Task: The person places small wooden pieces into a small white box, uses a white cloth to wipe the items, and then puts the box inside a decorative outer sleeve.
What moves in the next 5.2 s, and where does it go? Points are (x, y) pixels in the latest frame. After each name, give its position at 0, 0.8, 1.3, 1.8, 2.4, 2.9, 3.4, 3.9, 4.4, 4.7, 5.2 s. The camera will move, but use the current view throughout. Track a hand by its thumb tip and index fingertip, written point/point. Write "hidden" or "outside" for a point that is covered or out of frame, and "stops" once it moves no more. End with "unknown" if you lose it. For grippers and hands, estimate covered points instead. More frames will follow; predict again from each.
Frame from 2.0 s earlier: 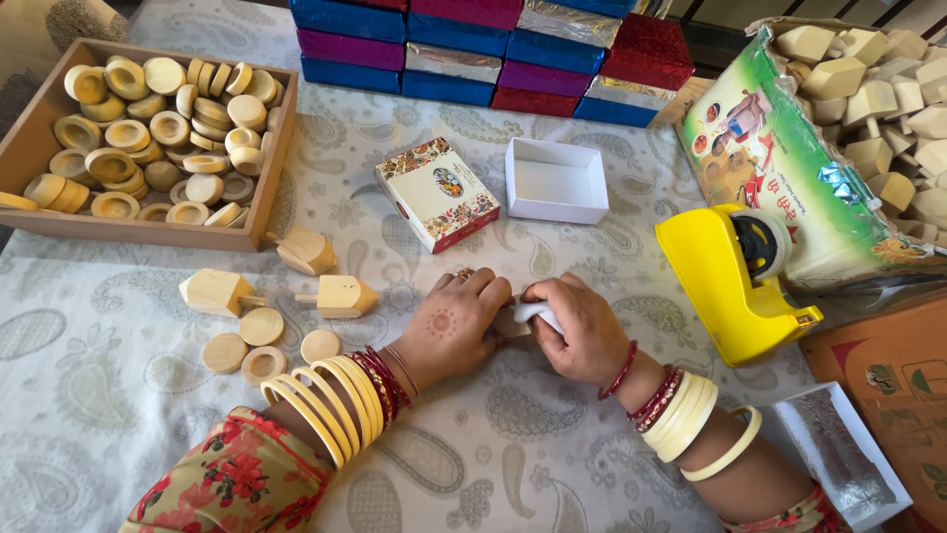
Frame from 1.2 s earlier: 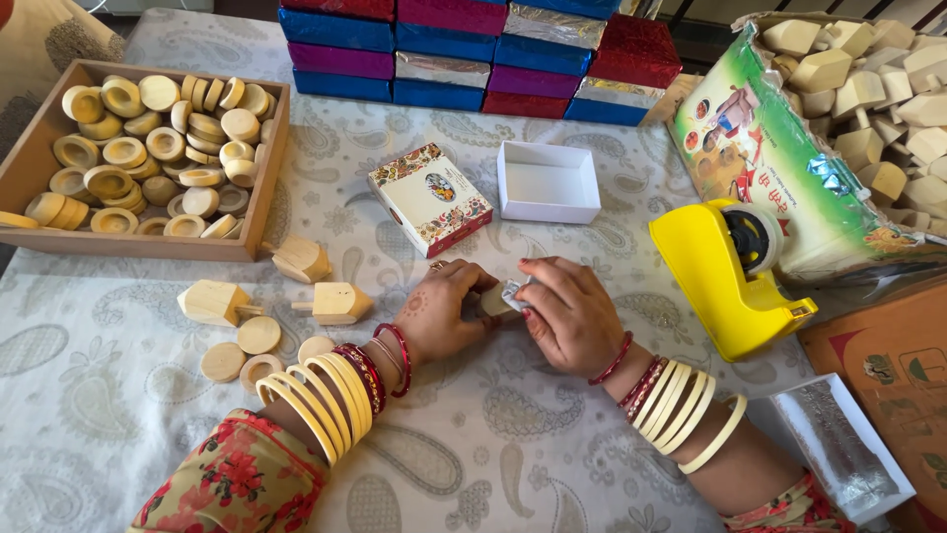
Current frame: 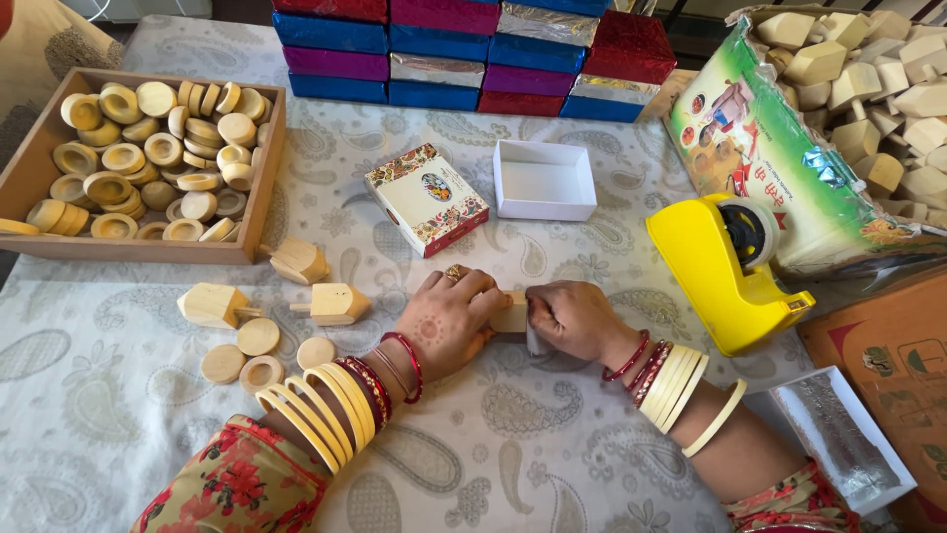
wooden spinning top: (511, 314) (500, 307) (496, 318) (501, 316) (501, 303) (499, 302) (477, 283) (517, 197) (515, 183) (520, 186) (524, 190)
small white cloth: (534, 335) (525, 319) (516, 306) (531, 310) (528, 315) (522, 322) (530, 289) (570, 210) (558, 185) (554, 190) (547, 242)
left hand: (487, 335)/(504, 298) (492, 331)/(491, 305) (503, 338)/(495, 298) (515, 349)/(499, 298) (504, 329)/(495, 287) (481, 321)/(498, 284) (465, 300)/(481, 260) (469, 286)/(461, 235) (470, 283)/(463, 232) (474, 281)/(466, 232) (449, 271)/(443, 230)
right hand: (532, 307)/(538, 310) (518, 308)/(527, 297) (515, 320)/(522, 299) (526, 319)/(536, 302) (527, 302)/(536, 291) (526, 293)/(533, 294) (524, 295)/(517, 266) (560, 215)/(556, 194) (552, 192)/(544, 180) (552, 193)/(542, 187) (539, 235)/(522, 221)

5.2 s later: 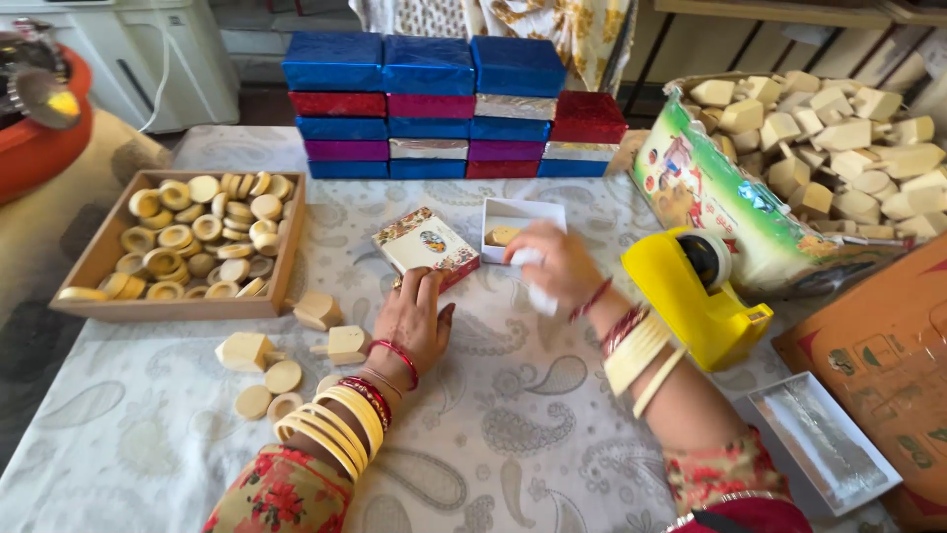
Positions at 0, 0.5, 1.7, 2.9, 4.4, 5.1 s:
wooden spinning top: (348, 343) (385, 334) hidden hidden hidden (465, 329)
small white cloth: (534, 278) (506, 344) (463, 336) (470, 334) (463, 327) (481, 328)
left hand: (449, 308)/(443, 273) (380, 348)/(386, 317) (453, 355)/(452, 332) (442, 339)/(449, 334) stops
right hand: (527, 273)/(511, 262) (486, 330)/(482, 318) (493, 341)/(465, 338) (494, 352)/(476, 349) (490, 353)/(473, 355) (493, 345)/(485, 335)

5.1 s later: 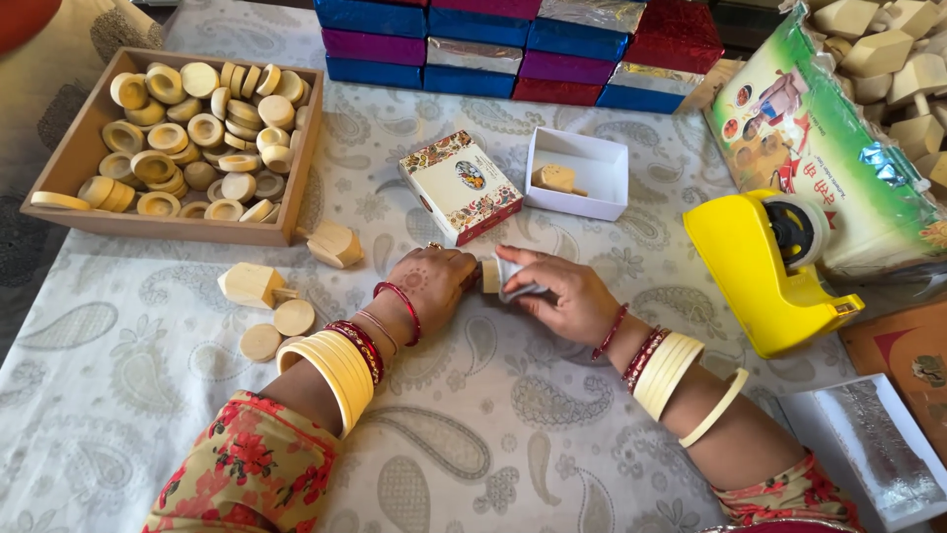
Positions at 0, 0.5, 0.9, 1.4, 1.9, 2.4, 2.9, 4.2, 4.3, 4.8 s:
small white cloth: (512, 278) (550, 268) (509, 286) (502, 284) (514, 282) (506, 283) (515, 282) (531, 284) (531, 287) (529, 297)
left hand: (461, 283)/(467, 277) (475, 281)/(469, 276) (482, 292)/(484, 276) (498, 309)/(495, 246) (492, 315)/(490, 265) (500, 318)/(489, 264) (507, 309)/(501, 264) (500, 299)/(492, 253) (497, 301)/(495, 258) (499, 300)/(497, 262)
right hand: (523, 299)/(516, 287) (545, 279)/(537, 272) (507, 312)/(508, 299) (523, 292)/(524, 296) (521, 306)/(508, 304) (520, 306)/(510, 298) (526, 298)/(523, 290) (534, 288)/(533, 281) (533, 289)/(535, 282) (526, 291)/(527, 281)

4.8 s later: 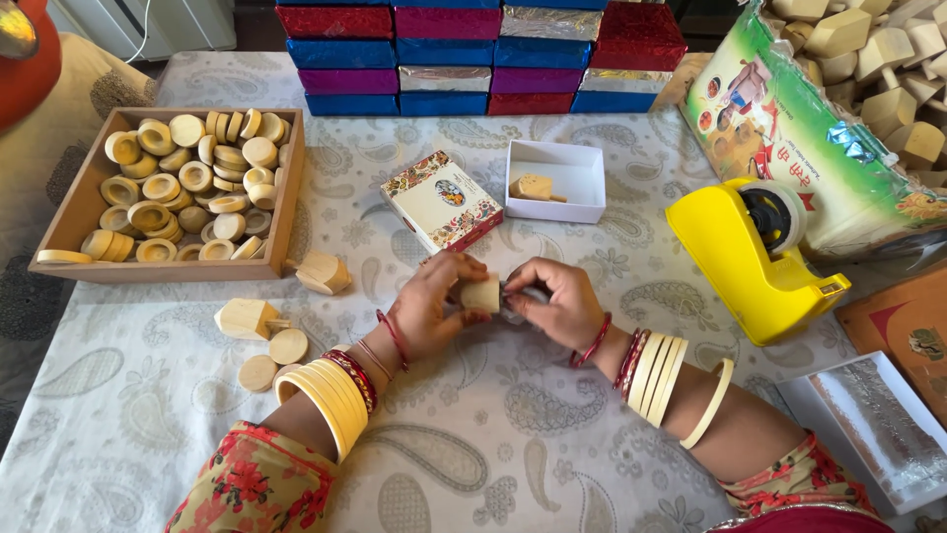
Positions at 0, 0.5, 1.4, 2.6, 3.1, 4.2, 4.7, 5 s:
wooden spinning top: (479, 293) (487, 290) (486, 291) (479, 286) (475, 275) (576, 183) (585, 178) (576, 174)
small white cloth: (515, 306) (519, 308) (526, 307) (518, 300) (540, 292) hidden hidden hidden
left hand: (485, 312)/(479, 275) (483, 315)/(478, 285) (485, 322)/(486, 270) (486, 309)/(471, 270) (477, 298)/(464, 266) (470, 291)/(459, 254) stops
right hand: (512, 301)/(512, 291) (513, 298)/(513, 287) (516, 296)/(514, 286) (516, 293)/(518, 286) (519, 291)/(510, 266) (593, 191)/(604, 192) (599, 192)/(598, 194) (599, 190)/(589, 185)

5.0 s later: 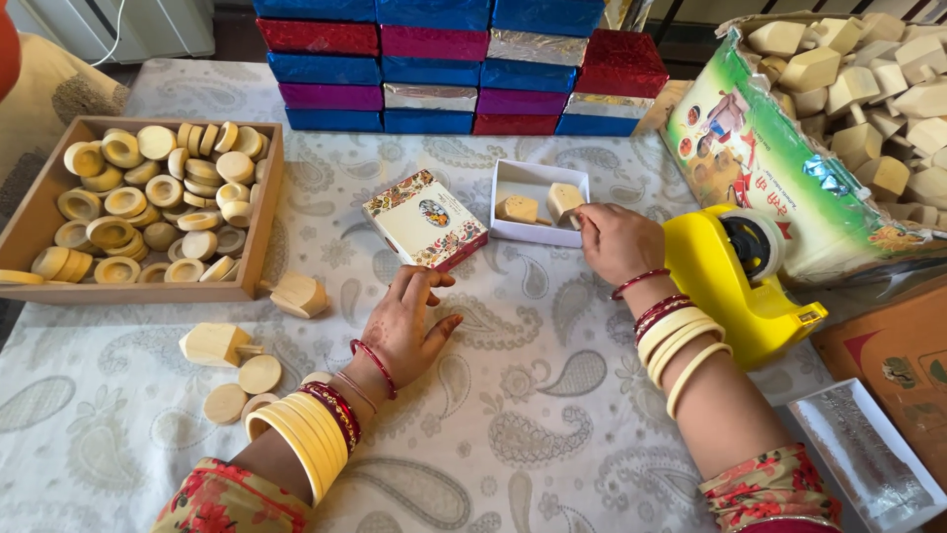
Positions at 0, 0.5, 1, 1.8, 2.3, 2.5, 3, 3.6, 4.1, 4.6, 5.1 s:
wooden spinning top: (518, 209) (518, 209) (518, 209) (518, 209) (518, 209) (518, 209) (518, 209) (518, 209) (507, 272) (502, 262) (518, 256)
wooden spinning top: (565, 201) (568, 195) (572, 201) (579, 206) (531, 281) (534, 307) (538, 319) (536, 320) (548, 311) stops
small white cloth: hidden hidden hidden (608, 227) (582, 295) (568, 331) (569, 331) (568, 330) (565, 317) (562, 302) (558, 286)
small white open box: (540, 203) (539, 200) (541, 200) (549, 196) (541, 259) (522, 283) (532, 289) (530, 290) (530, 291) (529, 289) (546, 281)
left hand: (457, 321)/(447, 280) (457, 322)/(448, 282) (455, 320)/(446, 281) (453, 319)/(446, 283) (455, 321)/(447, 286) (456, 325)/(448, 286) (472, 368)/(495, 320) (474, 370)/(495, 323) (474, 370)/(495, 325) (474, 369)/(495, 325) (396, 285)/(393, 251)
right hand: (588, 218)/(578, 212) (574, 229)/(556, 207) (580, 223)/(557, 180) (606, 228)/(599, 196) (532, 300)/(540, 291) (543, 322)/(537, 304) (544, 322)/(549, 306) (537, 323)/(544, 306) (517, 293)/(495, 267) (510, 284)/(509, 259) (563, 267)/(537, 253)

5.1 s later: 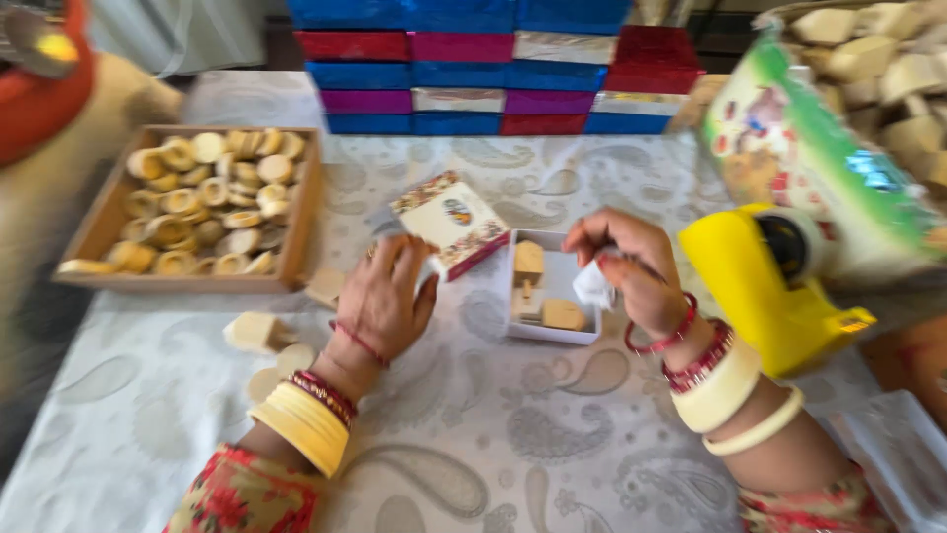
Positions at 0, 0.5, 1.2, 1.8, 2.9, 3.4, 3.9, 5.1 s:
small white cloth: (593, 286) (482, 381) (461, 387) (502, 359) (503, 338) (521, 339) (492, 339) (496, 341)
round wooden disc: (363, 371) (363, 371) (458, 326) (491, 333) (492, 343) (492, 327) (497, 349) hidden
left hand: (438, 281)/(435, 249) (354, 296)/(333, 277) (453, 348)/(459, 310) (481, 345)/(497, 323) (478, 334)/(496, 317) (475, 331)/(490, 308) (484, 347)/(461, 312) (477, 347)/(467, 315)
right hand: (598, 268)/(572, 253) (485, 376)/(469, 364) (486, 383)/(468, 376) (514, 358)/(510, 345) (514, 348)/(504, 320) (532, 354)/(532, 346) (505, 369)/(488, 319) (506, 353)/(493, 321)

